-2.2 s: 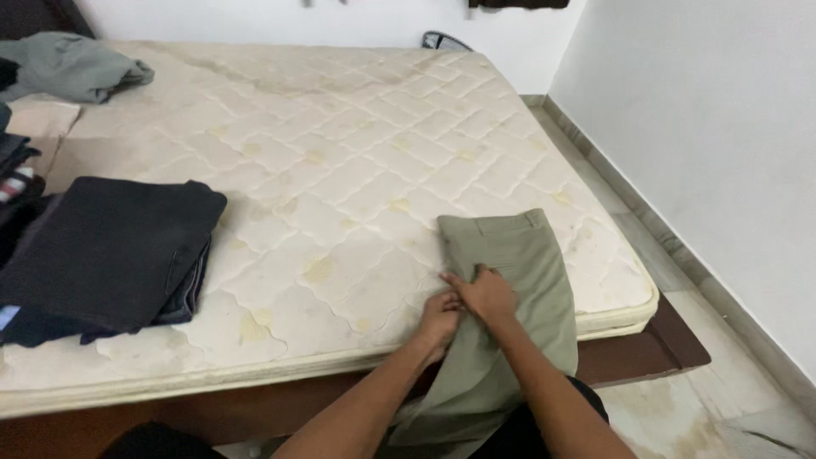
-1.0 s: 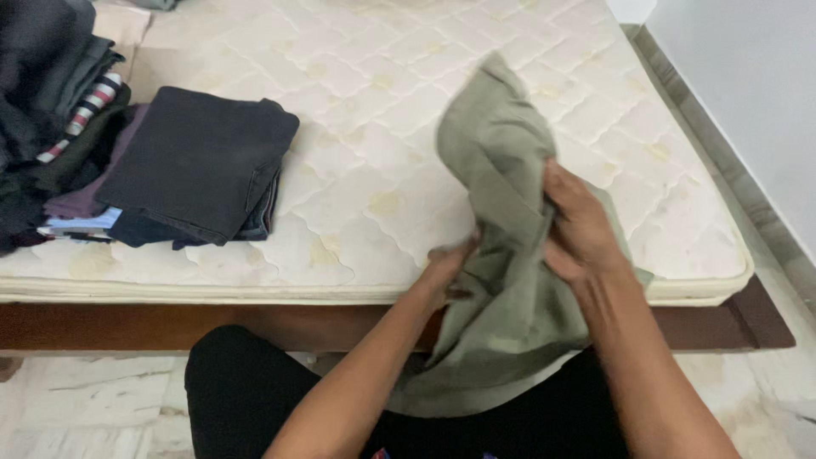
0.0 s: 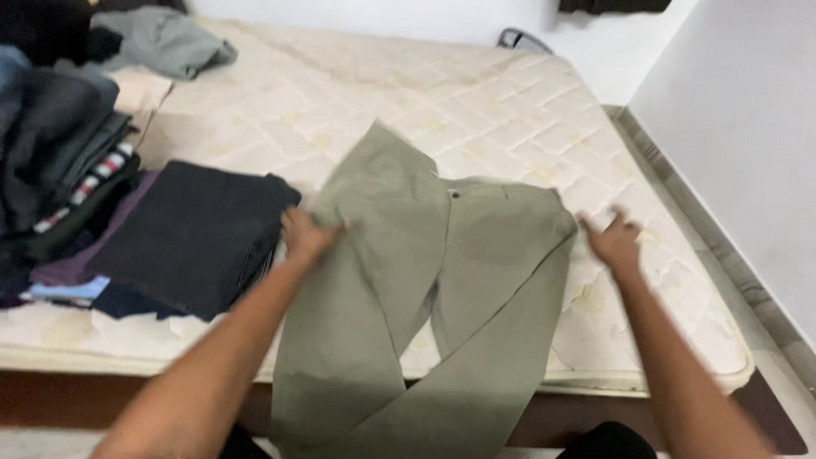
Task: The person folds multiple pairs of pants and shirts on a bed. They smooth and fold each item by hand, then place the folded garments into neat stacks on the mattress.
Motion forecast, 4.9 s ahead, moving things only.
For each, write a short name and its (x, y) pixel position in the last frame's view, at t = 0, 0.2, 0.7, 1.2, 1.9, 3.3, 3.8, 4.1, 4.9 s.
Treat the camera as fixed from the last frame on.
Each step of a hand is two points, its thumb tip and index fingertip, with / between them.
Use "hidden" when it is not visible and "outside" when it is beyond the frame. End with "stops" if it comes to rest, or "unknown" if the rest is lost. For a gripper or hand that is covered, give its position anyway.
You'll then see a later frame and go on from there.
olive green trousers: (440, 274) (441, 263) (428, 286) (435, 276) (438, 302) (426, 288) (382, 284) (387, 305) (370, 317)
left hand: (352, 226)/(287, 200) (349, 289)/(310, 269) (327, 325)/(296, 288) (288, 321)/(278, 324) (265, 371)/(250, 364) (424, 281)/(416, 257) (310, 289)/(307, 276) (331, 283)/(329, 275) (303, 357)/(299, 346)
right hand: (580, 220)/(619, 209) (508, 304)/(543, 275) (519, 386)/(512, 389) (444, 365)/(441, 370) (422, 352)/(432, 351) (485, 202)/(484, 200) (313, 268)/(315, 245) (419, 306)/(418, 296) (376, 362)/(385, 355)

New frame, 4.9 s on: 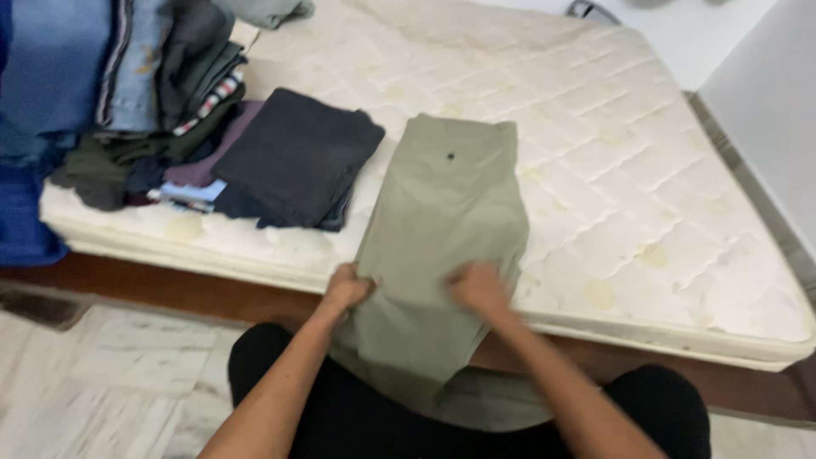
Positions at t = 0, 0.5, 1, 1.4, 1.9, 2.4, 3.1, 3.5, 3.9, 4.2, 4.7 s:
olive green trousers: (440, 249) (422, 254) (441, 241) (446, 227) (478, 180) (473, 190) (456, 232) (448, 237) (440, 228) (437, 227) (438, 237)
left hand: (380, 277)/(374, 271) (353, 267)/(353, 269) (354, 255)/(337, 244) (399, 208)/(363, 186) (440, 114)/(421, 109) (422, 170)/(400, 169) (407, 273)/(380, 261) (397, 272)/(372, 260) (372, 287)/(348, 283) (365, 278)/(361, 283) (374, 311)/(354, 297)
right hand: (445, 285)/(451, 282) (480, 277)/(482, 278) (512, 268)/(529, 288) (509, 186)/(533, 196) (537, 114)/(545, 100) (554, 180)/(558, 185) (507, 277)/(515, 286) (483, 296)/(486, 305) (454, 302)/(465, 308) (458, 295)/(465, 301) (448, 319)/(466, 316)

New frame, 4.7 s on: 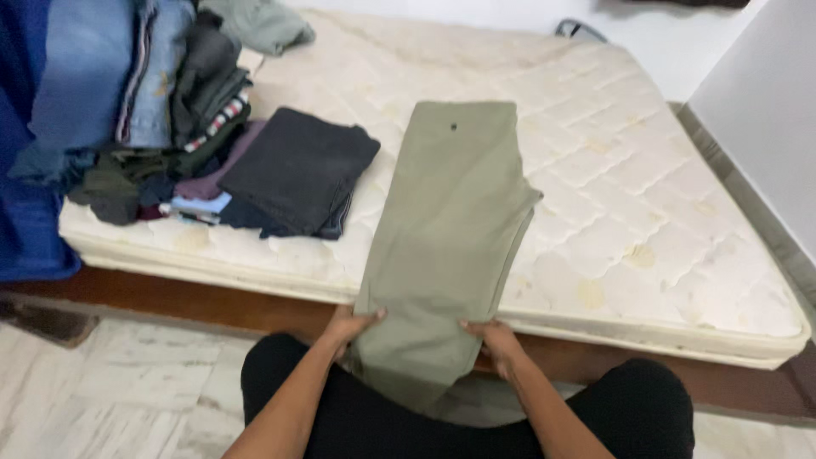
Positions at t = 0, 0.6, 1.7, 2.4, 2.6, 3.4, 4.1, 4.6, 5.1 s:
olive green trousers: (446, 242) (450, 252) (452, 254) (465, 199) (459, 217) (473, 209) (473, 200) (483, 219) (477, 222)
left hand: (386, 315)/(366, 303) (401, 367)/(399, 349) (369, 344)/(383, 329) (404, 259)/(378, 244) (398, 276)/(380, 278) (400, 262)/(422, 276) (459, 252)/(434, 224) (440, 261)/(407, 251) (410, 217)/(401, 219)
right hand: (458, 321)/(477, 320) (490, 332)/(495, 302) (507, 386)/(497, 385) (483, 282)/(526, 263) (485, 293)/(525, 276) (565, 257)/(546, 278) (472, 267)/(476, 239) (546, 244)/(556, 238) (549, 218)/(556, 223)

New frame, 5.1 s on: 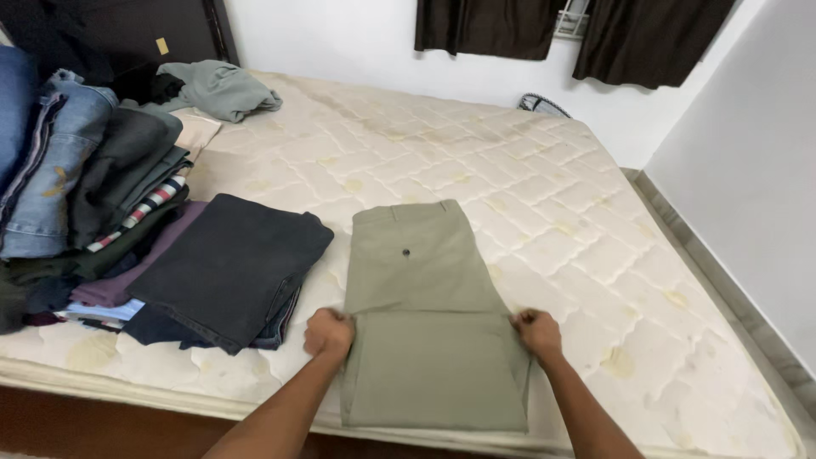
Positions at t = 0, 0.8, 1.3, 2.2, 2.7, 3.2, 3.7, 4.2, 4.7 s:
olive green trousers: (431, 319) (425, 308) (415, 319) (414, 313) (406, 323) (494, 312) (740, 252) (683, 313) (695, 321)
left hand: (354, 315)/(345, 316) (336, 357)/(376, 334) (350, 371)/(376, 336) (343, 308)/(335, 314) (349, 328)/(340, 321) (418, 268)/(410, 236) (624, 198)/(611, 166) (642, 338)/(595, 302) (653, 319)/(600, 290)
right hand: (510, 315)/(518, 319) (501, 346)/(473, 322) (501, 375)/(461, 345) (473, 286)/(493, 278) (461, 332)/(476, 332) (521, 354)/(527, 343) (735, 314)/(743, 308) (678, 367)/(675, 363) (733, 365)/(737, 385)

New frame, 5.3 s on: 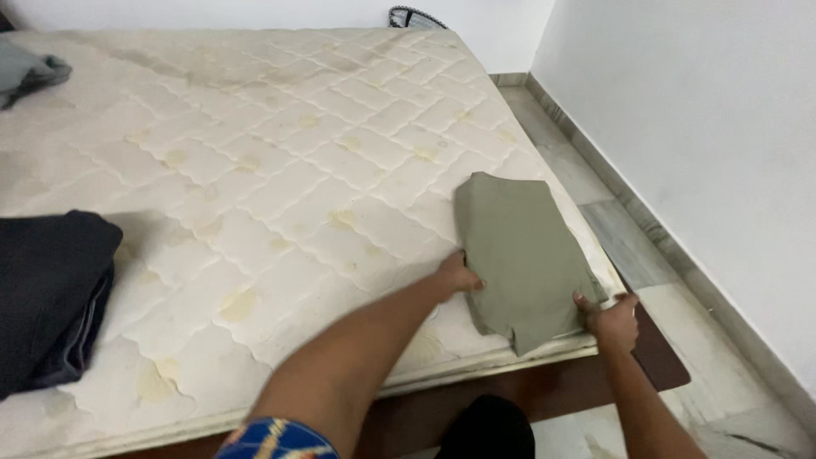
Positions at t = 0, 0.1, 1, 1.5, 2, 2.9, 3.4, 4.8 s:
olive green trousers: (525, 258) (488, 288) stops
folded black jeans: (48, 293) (48, 293) (51, 311) (71, 318) (117, 324) (404, 279) (412, 272) (366, 279)
folded dark blue jeans: hidden hidden hidden hidden (31, 341) (31, 341) (31, 341) (130, 301)
left hand: (487, 286)/(469, 254) (461, 274)/(444, 247) outside outside (18, 362)/outside (360, 279)/(305, 245) (380, 274)/(335, 243) outside
right hand: (582, 299)/(623, 292) (585, 296)/(631, 276) (37, 328)/(97, 304) outside/(75, 317) (84, 361)/(129, 315) (434, 274)/(465, 229) (419, 284)/(432, 258) outside/(82, 333)

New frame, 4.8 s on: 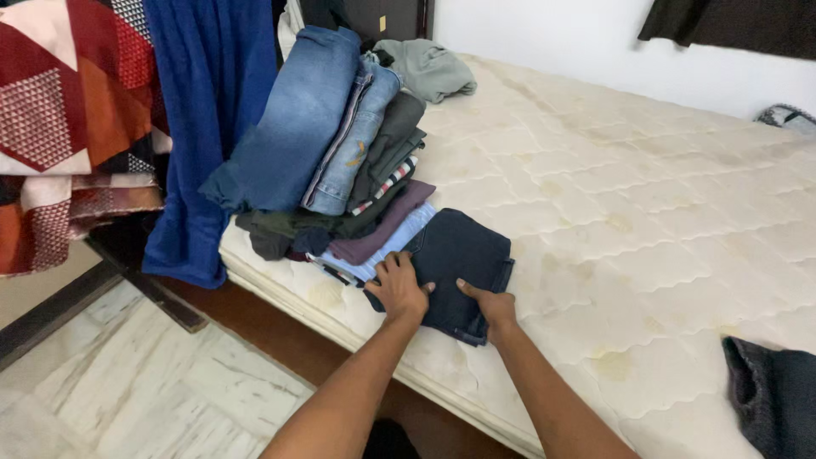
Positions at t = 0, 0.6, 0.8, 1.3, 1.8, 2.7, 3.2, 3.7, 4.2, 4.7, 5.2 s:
folded dark blue jeans: (453, 270) (461, 297) (502, 345) (671, 426) outside outside outside outside outside stops
folded navy plaid shirt: hidden (457, 276) (457, 276) (457, 276) (457, 276) (457, 276) (457, 276) (457, 276) (451, 286) (476, 286) (696, 346)
left hand: (432, 288)/(403, 252) (449, 313)/(426, 280) (502, 361)/(464, 324) (726, 445)/(663, 390) outside (799, 443)/(766, 413) (762, 406)/(764, 407) (610, 325)/(586, 310) (431, 286)/(404, 280) (465, 310)/(445, 293) (676, 376)/(647, 344)
right hand: (457, 280)/(487, 292) (487, 309)/(492, 291) (541, 363)/(546, 335) (775, 456)/(784, 432) outside outside (764, 406)/(751, 397) (769, 387)/(807, 349) (513, 316)/(514, 313) (506, 329)/(517, 307) (741, 414)/(782, 385)

